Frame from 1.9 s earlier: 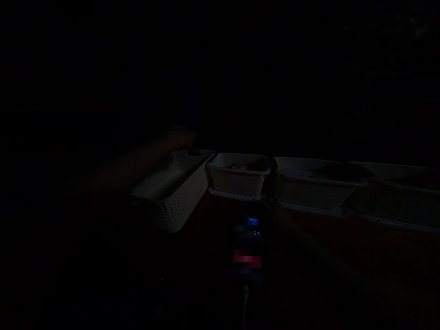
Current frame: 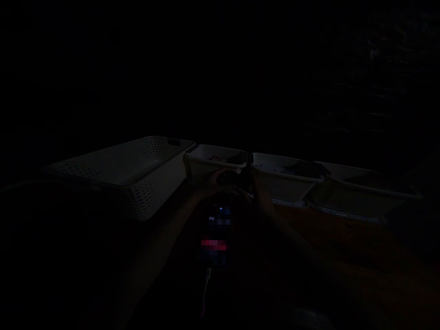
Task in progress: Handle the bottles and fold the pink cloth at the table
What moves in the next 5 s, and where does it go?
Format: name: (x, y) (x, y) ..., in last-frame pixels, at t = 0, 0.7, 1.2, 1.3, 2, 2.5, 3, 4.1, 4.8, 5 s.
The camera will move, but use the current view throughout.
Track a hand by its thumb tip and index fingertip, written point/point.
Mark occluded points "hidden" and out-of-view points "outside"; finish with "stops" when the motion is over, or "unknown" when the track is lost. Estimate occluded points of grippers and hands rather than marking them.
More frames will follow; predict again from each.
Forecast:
left hand: (236, 187)/(233, 171) (238, 187)/(237, 174) (236, 187)/(234, 176) (235, 188)/(234, 176) (235, 187)/(234, 177) (236, 184)/(233, 172) (238, 189)/(235, 171) (233, 191)/(236, 179) stops
right hand: (239, 190)/(246, 170) (244, 186)/(246, 178) (241, 189)/(243, 179) (241, 189)/(242, 182) (241, 189)/(243, 178) (241, 189)/(247, 171) (245, 188)/(251, 171) (240, 190)/(245, 176) (243, 188)/(246, 183) (242, 189)/(245, 183)

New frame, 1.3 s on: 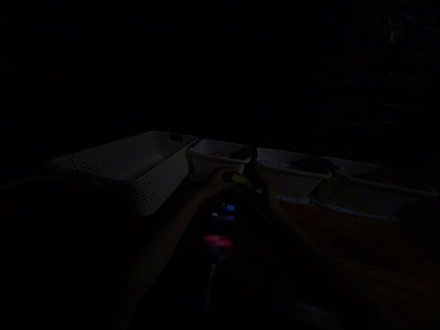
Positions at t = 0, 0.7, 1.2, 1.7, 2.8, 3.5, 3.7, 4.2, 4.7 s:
right hand: (245, 185)/(246, 178) (245, 185)/(248, 174) (245, 185)/(251, 167) (249, 184)/(255, 167) (244, 186)/(249, 172) (247, 185)/(250, 179) stops

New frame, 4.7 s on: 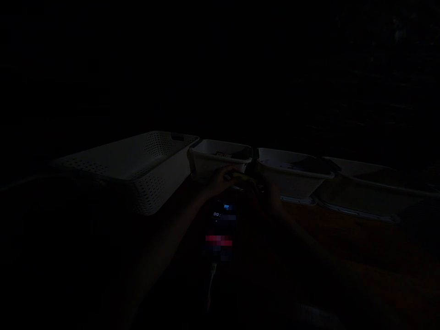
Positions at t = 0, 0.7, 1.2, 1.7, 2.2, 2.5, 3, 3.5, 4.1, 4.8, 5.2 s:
yellow and dark sponge: (241, 177) (246, 174) (247, 176) (248, 179) (248, 179) (249, 175) (246, 177) (246, 177) (246, 182) (250, 174) (246, 178)
right hand: (250, 182)/(250, 177) (253, 179)/(256, 167) (247, 184)/(253, 168) (248, 185)/(252, 178) (248, 184)/(251, 176) (249, 180)/(253, 171) (248, 181)/(251, 175) (248, 181)/(250, 177) (248, 182)/(252, 184) (252, 178)/(256, 168) (247, 182)/(250, 172)

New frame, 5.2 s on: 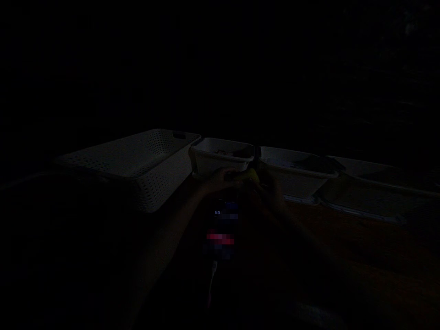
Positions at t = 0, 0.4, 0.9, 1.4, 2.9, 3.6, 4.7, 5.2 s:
yellow and dark sponge: (247, 177) (245, 181) (245, 184) (245, 185) (243, 185) (247, 176) (246, 180) (243, 179)
left hand: (241, 184)/(239, 172) (241, 183)/(238, 175) (241, 185)/(239, 180) (241, 186)/(239, 182) (241, 184)/(240, 180) (244, 182)/(243, 172) (240, 184)/(241, 176) (234, 181)/(238, 173)
right hand: (249, 180)/(252, 170) (247, 184)/(250, 176) (246, 186)/(251, 181) (246, 186)/(253, 183) (245, 186)/(250, 180) (250, 180)/(254, 171) (248, 184)/(250, 183) (245, 185)/(245, 180)

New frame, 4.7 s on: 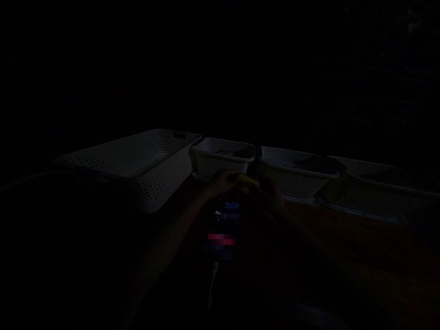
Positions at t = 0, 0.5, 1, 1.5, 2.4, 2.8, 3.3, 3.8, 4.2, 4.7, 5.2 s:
yellow and dark sponge: (246, 181) (243, 180) (242, 182) (245, 177) (238, 173) (237, 174) (237, 176) (238, 177) (240, 175) (240, 176) (244, 174)
left hand: (240, 184)/(242, 176) (234, 181)/(238, 173) (236, 184)/(240, 176) (238, 181)/(240, 167) (242, 181)/(245, 168) (243, 183)/(242, 166) (242, 185)/(242, 168) (241, 185)/(241, 170) (244, 186)/(244, 165) (243, 176)/(242, 168) (244, 182)/(241, 169)
right hand: (249, 184)/(251, 183) (246, 185)/(246, 180) (248, 187)/(249, 190) (248, 184)/(250, 173) (248, 184)/(254, 169) (248, 184)/(253, 172) (248, 186)/(254, 174) (249, 187)/(253, 176) (249, 185)/(254, 173) (245, 190)/(253, 166) (250, 181)/(250, 174)

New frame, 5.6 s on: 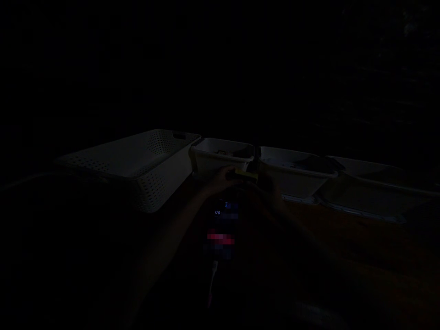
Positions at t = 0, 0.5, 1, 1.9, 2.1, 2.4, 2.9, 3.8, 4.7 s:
right hand: (248, 183)/(250, 175) (251, 185)/(253, 184) (248, 184)/(251, 181) (248, 184)/(251, 178) unknown

